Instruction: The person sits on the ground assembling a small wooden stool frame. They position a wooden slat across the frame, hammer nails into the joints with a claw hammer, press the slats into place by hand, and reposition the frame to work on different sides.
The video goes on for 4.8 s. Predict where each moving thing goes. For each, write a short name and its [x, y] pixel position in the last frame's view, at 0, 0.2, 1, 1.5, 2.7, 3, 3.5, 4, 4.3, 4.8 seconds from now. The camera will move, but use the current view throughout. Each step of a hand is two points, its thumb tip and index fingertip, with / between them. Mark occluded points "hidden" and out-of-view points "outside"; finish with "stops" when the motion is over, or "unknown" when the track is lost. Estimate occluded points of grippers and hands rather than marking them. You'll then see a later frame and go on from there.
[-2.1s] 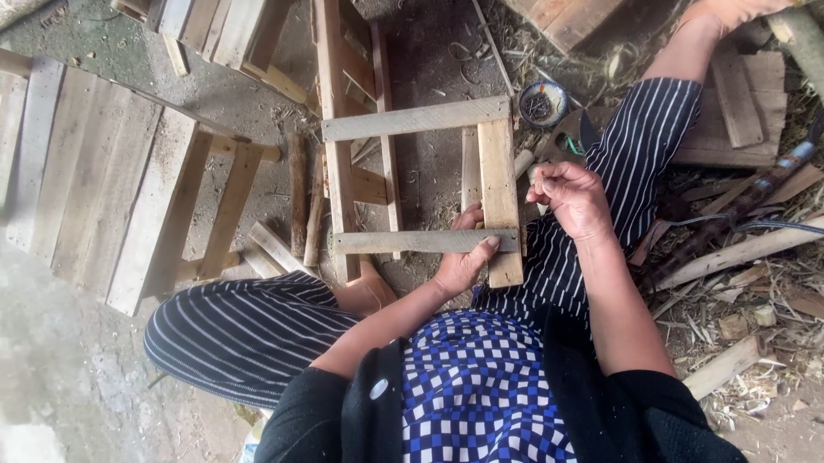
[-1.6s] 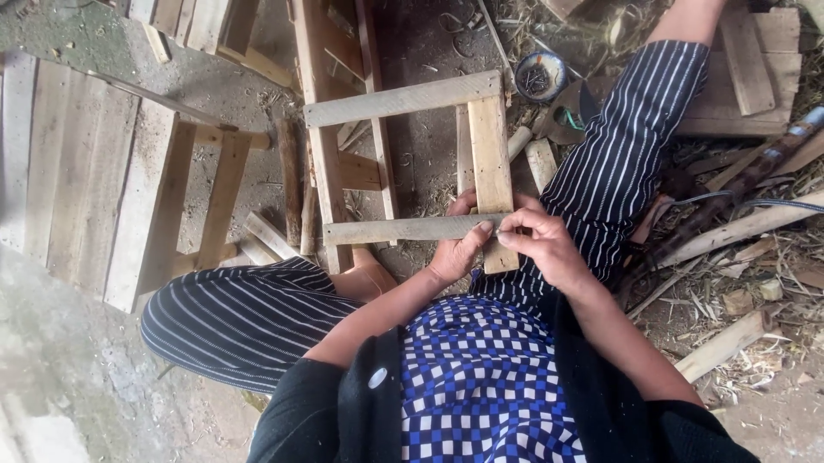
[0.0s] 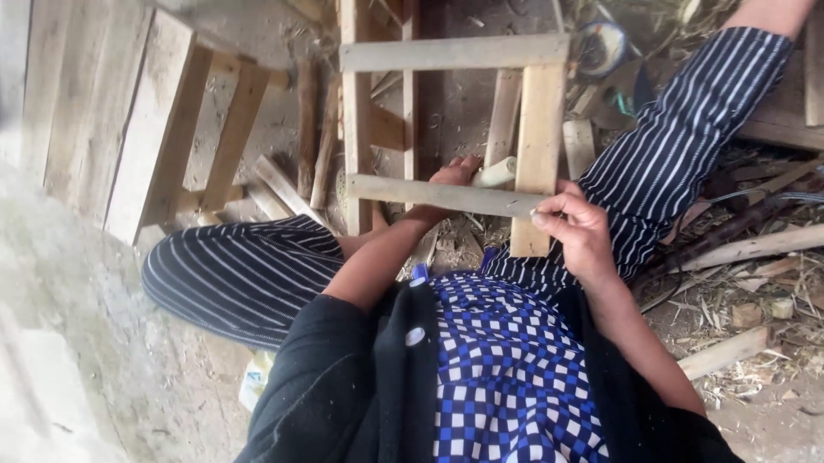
small metal nail: [533, 212] [537, 209] [538, 213] [536, 210] [529, 208] [528, 207] [529, 208] [529, 209] [535, 206] [566, 200]
short pale green bamboo piece: [496, 172] [499, 180] [510, 211] [507, 210] [506, 213] hidden hidden hidden hidden hidden
left hand: [480, 186]/[479, 172] [459, 175]/[451, 179] [489, 201]/[501, 195] [480, 166]/[471, 170] [495, 209]/[507, 179] [478, 244]/[470, 225] [503, 225]/[513, 181] [518, 227]/[523, 192] stops
right hand: [532, 220]/[536, 218] [538, 213]/[542, 211] [535, 219]/[541, 215] [535, 217]/[540, 214] [528, 215]/[534, 212] [527, 216]/[533, 213] [530, 217]/[536, 211] [527, 220]/[532, 214] [537, 216]/[541, 211] [571, 202]/[585, 192]

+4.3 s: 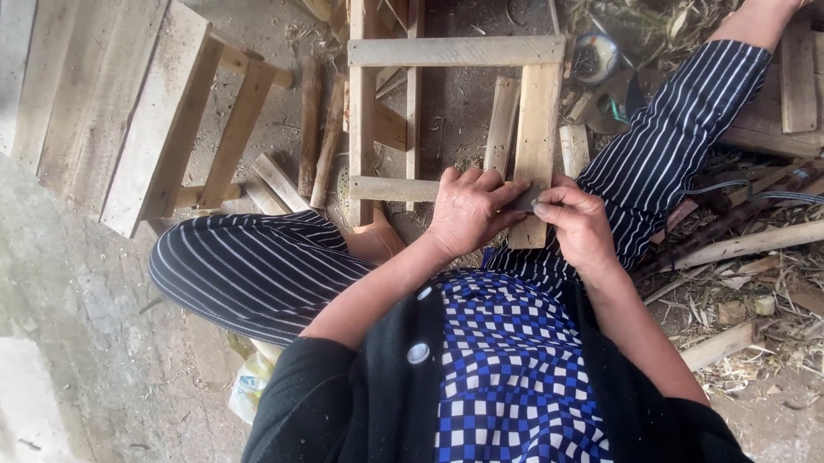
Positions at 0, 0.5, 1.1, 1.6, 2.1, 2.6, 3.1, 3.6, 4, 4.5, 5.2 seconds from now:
small metal nail: [534, 202] [565, 194] [553, 191] [544, 189] [540, 188] [539, 189] [539, 189] [539, 189] [536, 189] stops
left hand: [521, 216]/[525, 183] [519, 215]/[523, 182] [518, 215]/[521, 182] [517, 215]/[520, 183] [517, 216]/[519, 184] [516, 216]/[519, 183] [516, 216]/[519, 183] [516, 216]/[519, 183] [516, 216]/[518, 180] [531, 199]/[526, 185] [531, 197]/[528, 193]
right hand: [536, 211]/[540, 206] [570, 195]/[583, 186] [556, 190]/[556, 185] [547, 190]/[547, 188] [545, 188]/[545, 187] [545, 188]/[541, 187] [544, 188]/[544, 189] [543, 188]/[544, 192] [538, 186]/[540, 192] [534, 189]/[536, 194] [532, 192]/[536, 193]

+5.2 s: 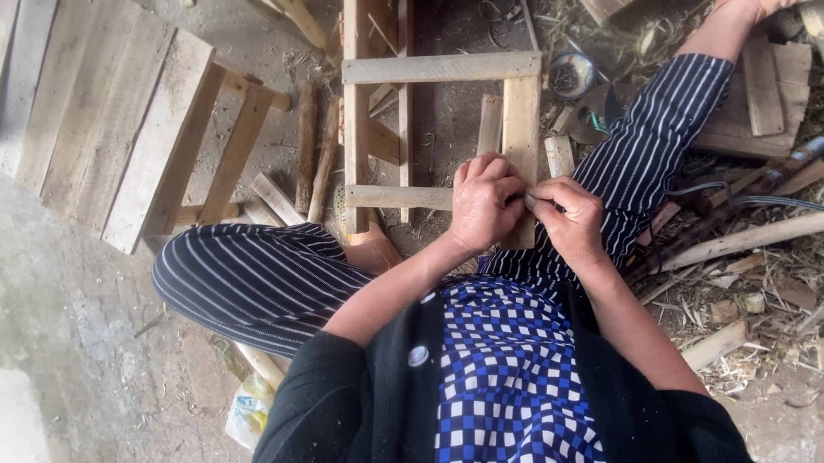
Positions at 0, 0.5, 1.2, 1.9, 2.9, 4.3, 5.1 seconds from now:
claw hammer: hidden hidden hidden [680, 205] [618, 217] [623, 254] [614, 253]
right hand: [525, 195]/[528, 196] [529, 193]/[531, 198] [690, 157]/[731, 133] [658, 228]/[668, 228] [611, 226]/[613, 207] [604, 242]/[605, 222] [595, 241]/[598, 221]

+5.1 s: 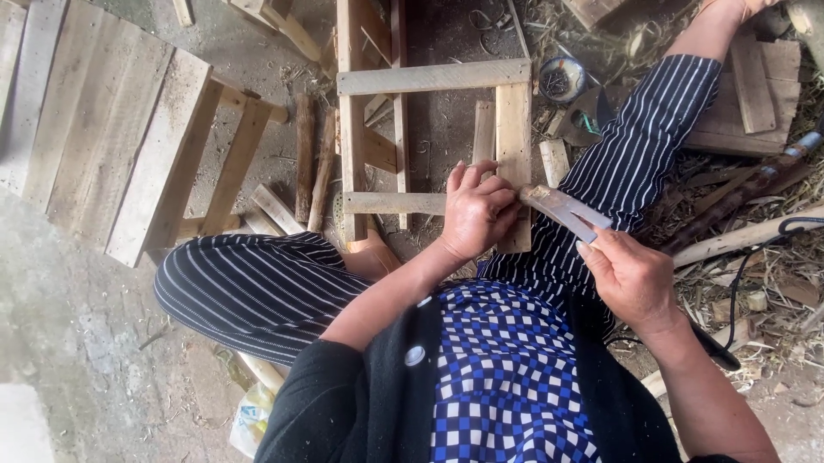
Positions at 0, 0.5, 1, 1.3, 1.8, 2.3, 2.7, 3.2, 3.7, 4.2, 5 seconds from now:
claw hammer: [608, 253] [613, 253] [613, 253] [612, 250] [607, 251] [607, 252] [607, 251] [608, 244] [605, 240] [600, 236] [612, 222]
left hand: [517, 207]/[516, 200] [516, 207]/[514, 204] [516, 206]/[515, 203] [516, 207]/[515, 203] [511, 207]/[513, 193] [515, 206]/[510, 196] [513, 226]/[511, 194] [510, 211]/[510, 192] stops
right hand: [589, 242]/[590, 222] [593, 239]/[595, 221] [596, 241]/[598, 225] [591, 239]/[593, 227] [593, 245]/[596, 225] [588, 242]/[590, 222] [590, 242]/[591, 223] [590, 240]/[591, 217] [588, 236]/[587, 227] [588, 233]/[588, 221] [603, 231]/[601, 225]

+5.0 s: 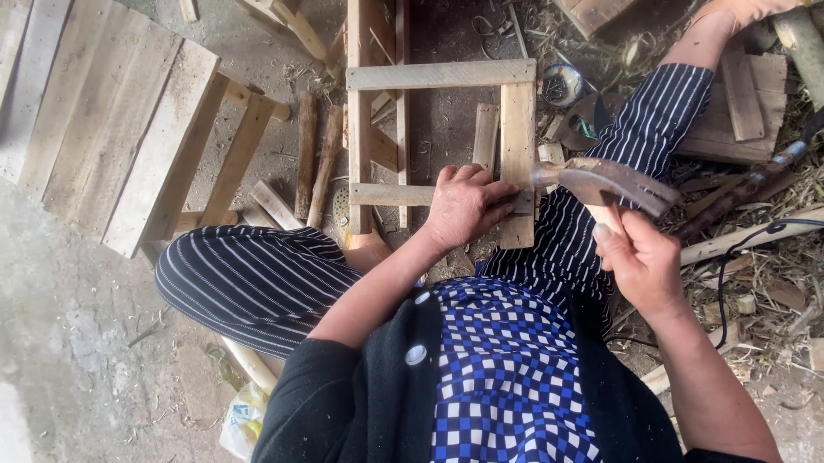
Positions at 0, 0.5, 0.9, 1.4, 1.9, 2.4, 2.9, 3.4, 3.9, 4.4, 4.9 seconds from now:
claw hammer: [612, 221] [563, 190] [554, 186] [554, 181] [551, 186] [551, 188] [568, 199] [601, 247] stops
left hand: [509, 210]/[510, 188] [506, 209]/[505, 189] [508, 212]/[496, 188] [501, 241]/[476, 237] [508, 213]/[509, 200] [507, 217]/[513, 212] [508, 210]/[512, 209] stops
right hand: [603, 230]/[600, 224] [537, 204]/[549, 192] [531, 202]/[538, 183] [535, 200]/[539, 179] [531, 204]/[535, 183] [532, 206]/[534, 185] [554, 200]/[555, 212] [583, 240]/[583, 230] [583, 235]/[585, 228] [588, 228]/[583, 218] [588, 230]/[587, 217]

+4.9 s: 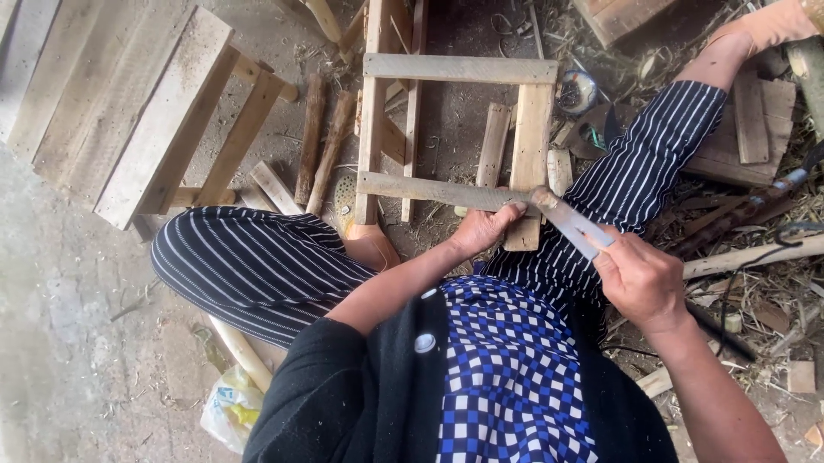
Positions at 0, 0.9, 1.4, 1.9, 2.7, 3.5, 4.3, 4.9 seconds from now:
claw hammer: [613, 255] [618, 252] [613, 258] [603, 264] [611, 261] [606, 232] [599, 239] [599, 258]
left hand: [520, 208]/[519, 213] [523, 207]/[521, 210] [521, 207]/[520, 212] [520, 208]/[524, 204] [522, 209]/[524, 202] [516, 207]/[527, 209] [522, 201]/[521, 196] [519, 199]/[521, 201]
right hand: [599, 238]/[599, 226] [604, 234]/[606, 224] [596, 244]/[597, 229] [586, 257]/[588, 240] [590, 252]/[595, 235] [605, 247]/[607, 225] [587, 251]/[593, 238] [593, 250]/[591, 236]

